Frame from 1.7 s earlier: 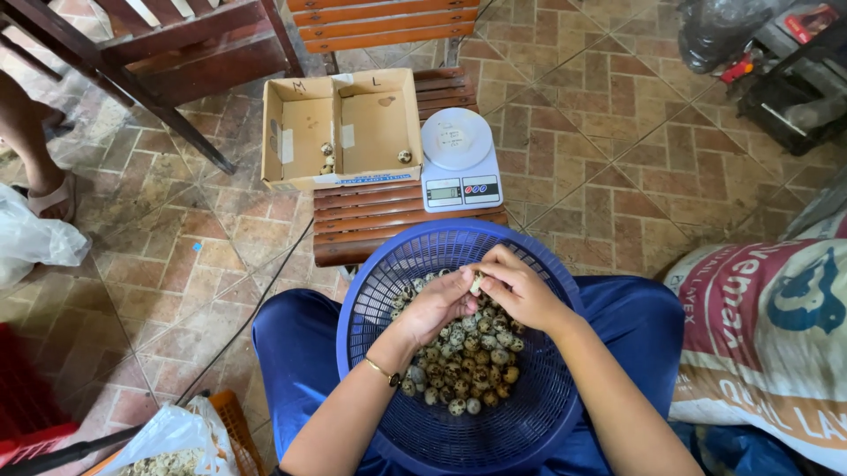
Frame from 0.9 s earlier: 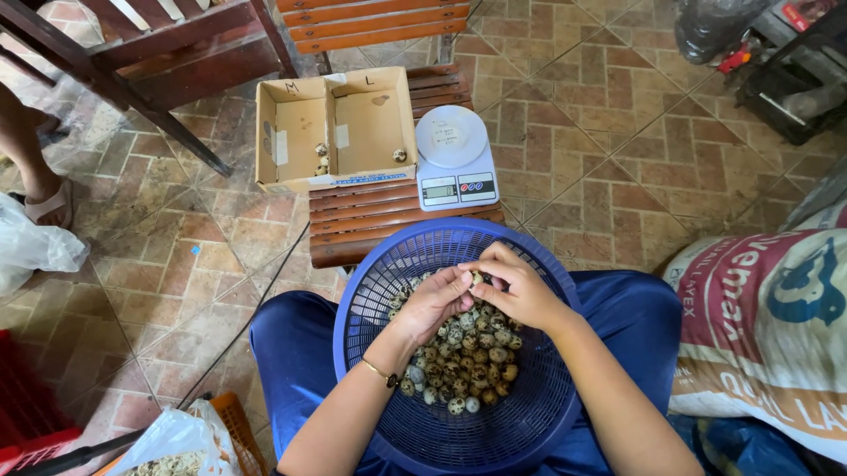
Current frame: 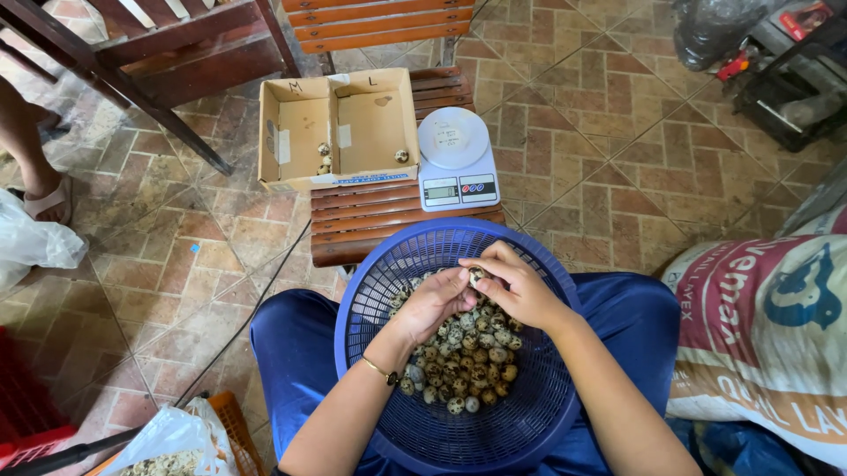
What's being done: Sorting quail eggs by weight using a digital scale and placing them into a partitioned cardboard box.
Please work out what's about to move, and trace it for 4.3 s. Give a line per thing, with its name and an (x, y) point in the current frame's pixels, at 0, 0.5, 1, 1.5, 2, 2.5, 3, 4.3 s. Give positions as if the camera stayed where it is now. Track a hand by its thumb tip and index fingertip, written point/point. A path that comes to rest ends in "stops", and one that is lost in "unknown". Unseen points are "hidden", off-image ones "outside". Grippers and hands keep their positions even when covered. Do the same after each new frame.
speckled quail egg: (475, 276) (474, 280) (475, 277) (476, 280) (478, 279) (478, 278) (476, 273) (455, 125)
left hand: (469, 269)/(482, 276) (472, 269)/(483, 277) (469, 269)/(482, 275) (472, 270)/(482, 273) (471, 270)/(483, 275) (473, 269)/(481, 273) (472, 271)/(481, 269) (451, 135)/(450, 132)
right hand: (475, 281)/(463, 261) (477, 277)/(462, 262) (472, 284)/(464, 261) (468, 292)/(463, 265) (470, 293)/(464, 266) (468, 293)/(463, 262) (474, 283)/(462, 255) (507, 249)/(513, 225)

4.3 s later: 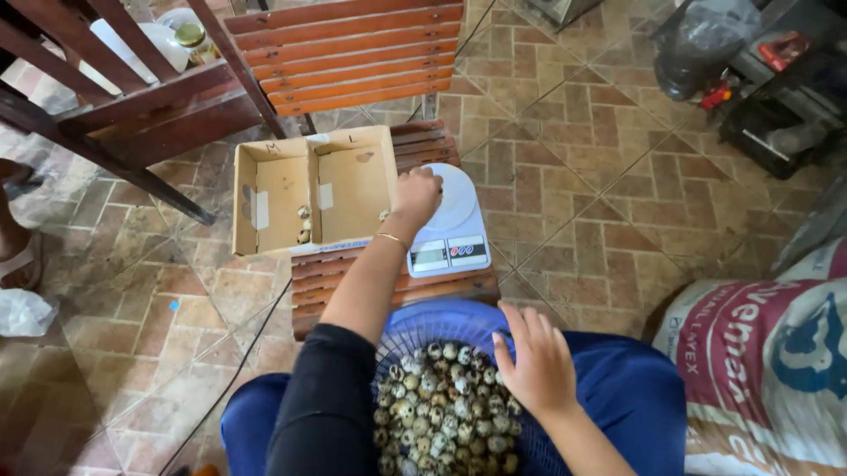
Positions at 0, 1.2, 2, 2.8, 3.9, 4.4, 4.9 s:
left hand: (435, 193)/(433, 190) (423, 317)/(411, 300) (423, 327)/(402, 315) (422, 326)/(402, 314) (423, 324)/(403, 312) (422, 323)/(403, 310) (412, 287)/(403, 276)

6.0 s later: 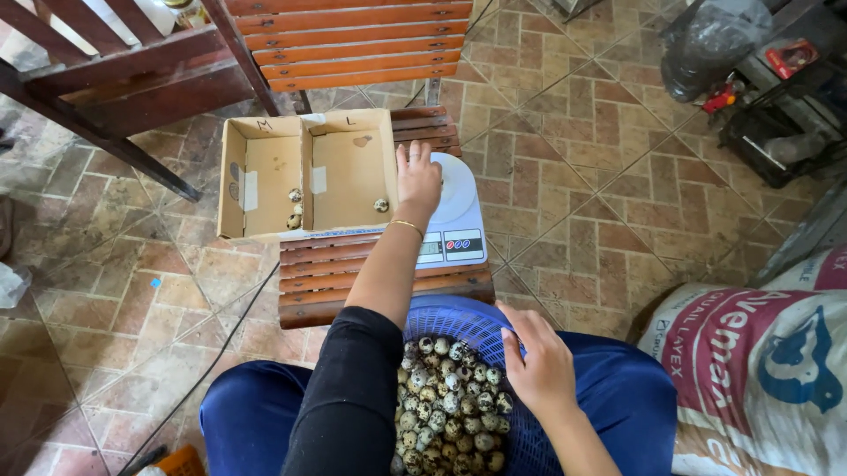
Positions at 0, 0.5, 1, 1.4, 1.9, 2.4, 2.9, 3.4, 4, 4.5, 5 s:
speckled quail egg: hidden (368, 173) (340, 189) (317, 201) (290, 216) stops
speckled quail egg: hidden hidden hidden hidden hidden hidden hidden hidden (444, 384) (454, 381) (465, 336)
left hand: (435, 180)/(432, 172) (370, 171)/(363, 169) (290, 203)/(267, 202) (288, 205)/(276, 209) (414, 341)/(409, 339) (442, 403)/(446, 400) (432, 401)/(436, 402) (434, 403)/(437, 401) (445, 393)/(451, 378) (458, 387)/(461, 364) (457, 322)/(477, 337)

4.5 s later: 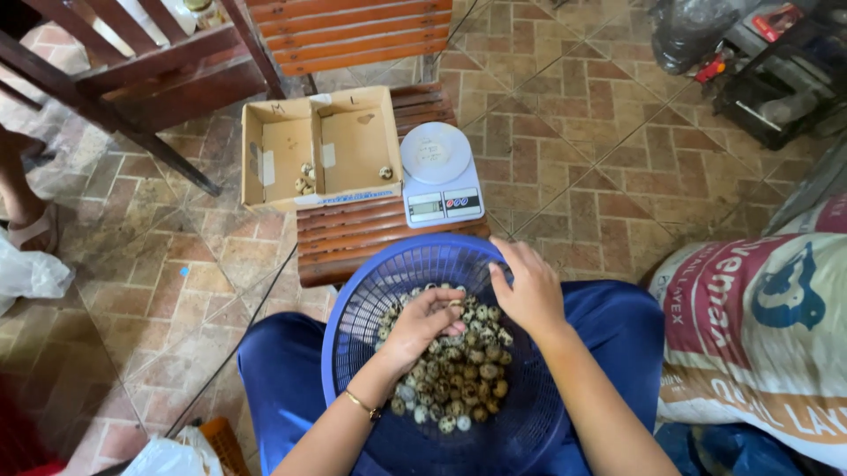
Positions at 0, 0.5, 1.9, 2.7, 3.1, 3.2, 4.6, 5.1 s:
speckled quail egg: (454, 307) (461, 259) (476, 272) (451, 172) (443, 141) (442, 141) (431, 145) (431, 145)
left hand: (457, 309)/(460, 294) (453, 252)/(472, 265) (478, 273)/(486, 264) (452, 224)/(456, 220) (434, 148)/(435, 144) (438, 148)/(437, 144) (404, 241)/(396, 263) (405, 242)/(397, 261)
right hand: (492, 270)/(492, 242) (495, 269)/(495, 244) (478, 282)/(472, 261) (479, 272)/(491, 239) (480, 275)/(493, 240) (480, 276)/(493, 240) (488, 274)/(488, 247) (490, 273)/(489, 246)

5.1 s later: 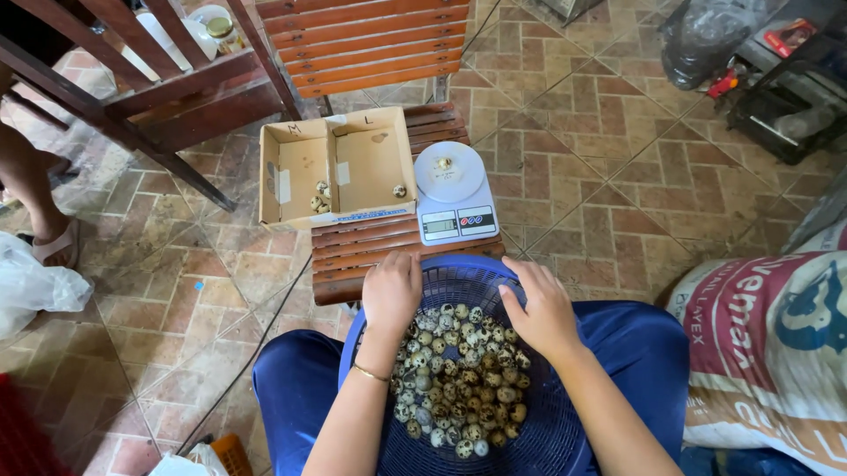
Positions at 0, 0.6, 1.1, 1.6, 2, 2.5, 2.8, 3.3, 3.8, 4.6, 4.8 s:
right hand: (503, 288)/(503, 262) (501, 288)/(501, 262) (505, 285)/(502, 263) (506, 283)/(504, 261) (507, 281)/(504, 260) (507, 281)/(504, 260) (507, 281)/(504, 260) (506, 281)/(504, 260) (515, 274)/(510, 258) stops

